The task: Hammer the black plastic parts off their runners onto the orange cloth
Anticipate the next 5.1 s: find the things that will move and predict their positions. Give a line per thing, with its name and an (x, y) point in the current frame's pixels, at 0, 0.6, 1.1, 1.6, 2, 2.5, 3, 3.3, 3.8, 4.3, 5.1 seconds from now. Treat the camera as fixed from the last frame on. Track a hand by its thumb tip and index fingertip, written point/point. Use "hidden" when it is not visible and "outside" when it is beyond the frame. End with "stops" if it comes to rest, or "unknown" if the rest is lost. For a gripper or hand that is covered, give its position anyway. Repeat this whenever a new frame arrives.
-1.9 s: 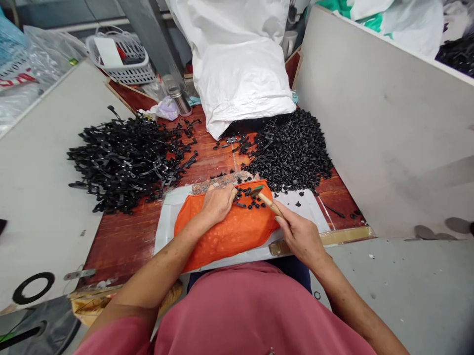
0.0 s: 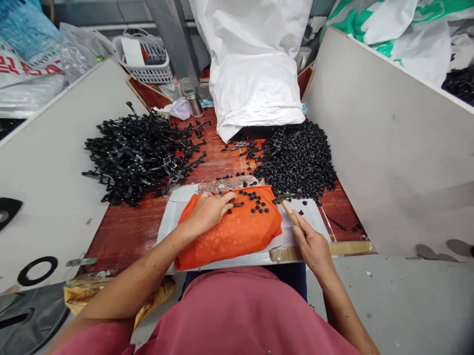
small wooden-handled hammer: (294, 219) (293, 217) (292, 218) (292, 218) (292, 218) (292, 217) (292, 218) (292, 218) (292, 217) (292, 217) (262, 194)
right hand: (296, 226)/(294, 210) (295, 225)/(292, 210) (295, 225)/(292, 210) (295, 225)/(291, 210) (294, 225)/(291, 210) (294, 226)/(291, 210) (294, 226)/(291, 211) (294, 226)/(291, 210) (294, 225)/(291, 211) (295, 224)/(291, 209) (264, 204)/(261, 186)

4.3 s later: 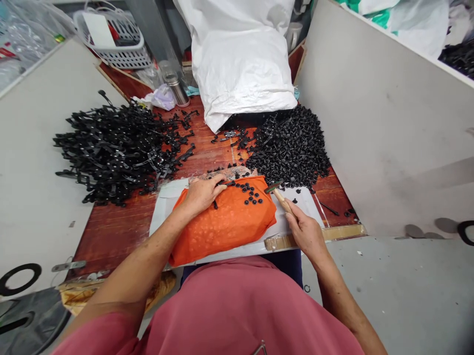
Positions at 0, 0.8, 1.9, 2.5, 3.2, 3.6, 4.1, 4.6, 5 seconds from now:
small wooden-handled hammer: (286, 206) (255, 184) (285, 195) (286, 208) (267, 190) (257, 193) (282, 192) (292, 211) (292, 211)
right hand: (289, 213)/(285, 198) (257, 195)/(253, 176) (287, 203)/(282, 186) (290, 215)/(286, 200) (270, 199)/(264, 180) (263, 199)/(257, 182) (285, 201)/(282, 184) (297, 219)/(293, 205) (296, 219)/(293, 205)

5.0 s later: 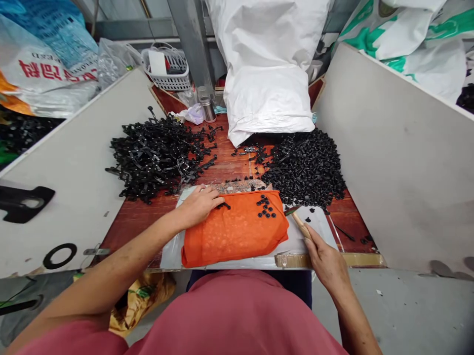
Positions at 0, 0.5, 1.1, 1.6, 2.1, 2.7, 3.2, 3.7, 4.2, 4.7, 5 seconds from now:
small wooden-handled hammer: (304, 230) (304, 231) (304, 232) (305, 229) (290, 219) (285, 212) (277, 212) (279, 207) (302, 233) (297, 240) (296, 239)
black plastic runner: (221, 204) (241, 187) (263, 199) (261, 201) (260, 202) (260, 202) (252, 206) (249, 207) (260, 208) (259, 211) (258, 212)
left hand: (215, 203)/(224, 204) (237, 190)/(236, 194) (261, 196)/(253, 201) (260, 200)/(253, 204) (259, 198)/(252, 202) (258, 199)/(253, 204) (251, 200)/(254, 202) (244, 211)/(246, 212) (252, 208)/(250, 209) (254, 211)/(249, 211) (254, 212)/(249, 214)
right hand: (309, 238)/(306, 224) (308, 239)/(306, 225) (307, 240)/(305, 226) (310, 239)/(307, 222) (295, 230)/(290, 212) (289, 223)/(284, 203) (282, 221)/(276, 203) (279, 212)/(271, 196) (308, 245)/(302, 225) (305, 253)/(299, 233) (304, 252)/(298, 232)

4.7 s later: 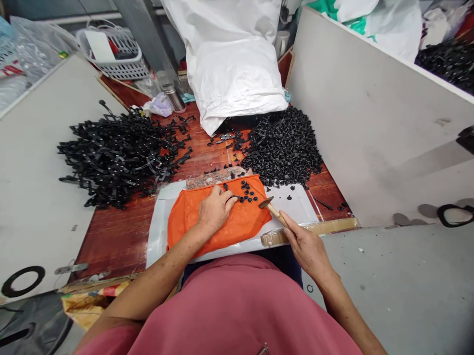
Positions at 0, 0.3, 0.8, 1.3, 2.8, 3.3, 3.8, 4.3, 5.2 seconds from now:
small wooden-handled hammer: (280, 218) (279, 217) (278, 218) (275, 216) (264, 210) (282, 215) (277, 218) (276, 218) (261, 218)
black plastic runner: (234, 196) (235, 197) (235, 198) (234, 198) (226, 207) (227, 198) (234, 199) (232, 203) (215, 213)
left hand: (236, 198)/(232, 199) (236, 199)/(232, 202) (236, 199)/(232, 202) (236, 199)/(232, 202) (221, 207)/(227, 209) (237, 191)/(229, 196) (239, 195)/(236, 198) (233, 197)/(240, 190) (214, 205)/(215, 207)
right hand: (288, 228)/(281, 211) (287, 228)/(280, 211) (286, 229)/(278, 211) (282, 227)/(274, 208) (270, 216)/(260, 199) (286, 224)/(280, 206) (283, 228)/(276, 210) (282, 227)/(276, 210) (268, 226)/(261, 210)

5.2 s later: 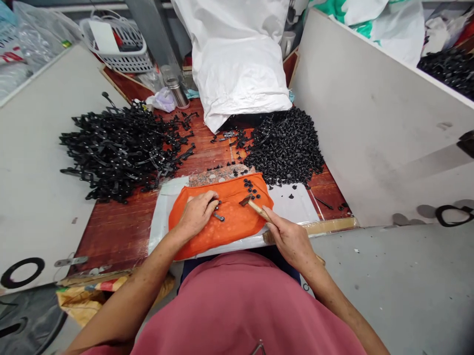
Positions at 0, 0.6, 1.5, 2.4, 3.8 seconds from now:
small wooden-handled hammer: (264, 215) (264, 209) (268, 210) (271, 222) (266, 199)
black plastic runner: (218, 209) (223, 208) (230, 205) (235, 205) (235, 204)
left hand: (217, 201)/(217, 203) (219, 197)/(219, 202) (226, 193)/(227, 198) (232, 193)/(233, 198) (230, 191)/(232, 195)
right hand: (271, 224)/(263, 207) (268, 218)/(262, 202) (273, 220)/(267, 203) (278, 232)/(271, 215) (269, 213)/(263, 192)

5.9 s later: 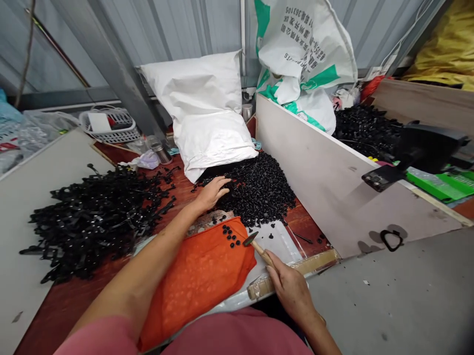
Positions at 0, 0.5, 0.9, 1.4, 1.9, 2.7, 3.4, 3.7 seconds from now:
small wooden-handled hammer: (267, 258) (266, 256) (266, 257) (267, 257) (265, 257) (267, 257) (252, 255) (255, 250)
shiny black plastic runner: hidden (207, 182) (200, 257) (217, 255) (224, 247) (225, 249) stops
left hand: (228, 189)/(232, 181) (208, 182)/(206, 179) (198, 248)/(205, 250) (215, 252)/(213, 260) (223, 241)/(218, 254) (226, 243)/(221, 255) (225, 245)/(223, 254) (222, 260)/(232, 251)
right hand: (272, 266)/(265, 251) (271, 266)/(266, 251) (270, 266)/(266, 251) (270, 266)/(266, 251) (270, 267)/(265, 251) (270, 266)/(266, 249) (261, 266)/(253, 246) (261, 261)/(252, 242)

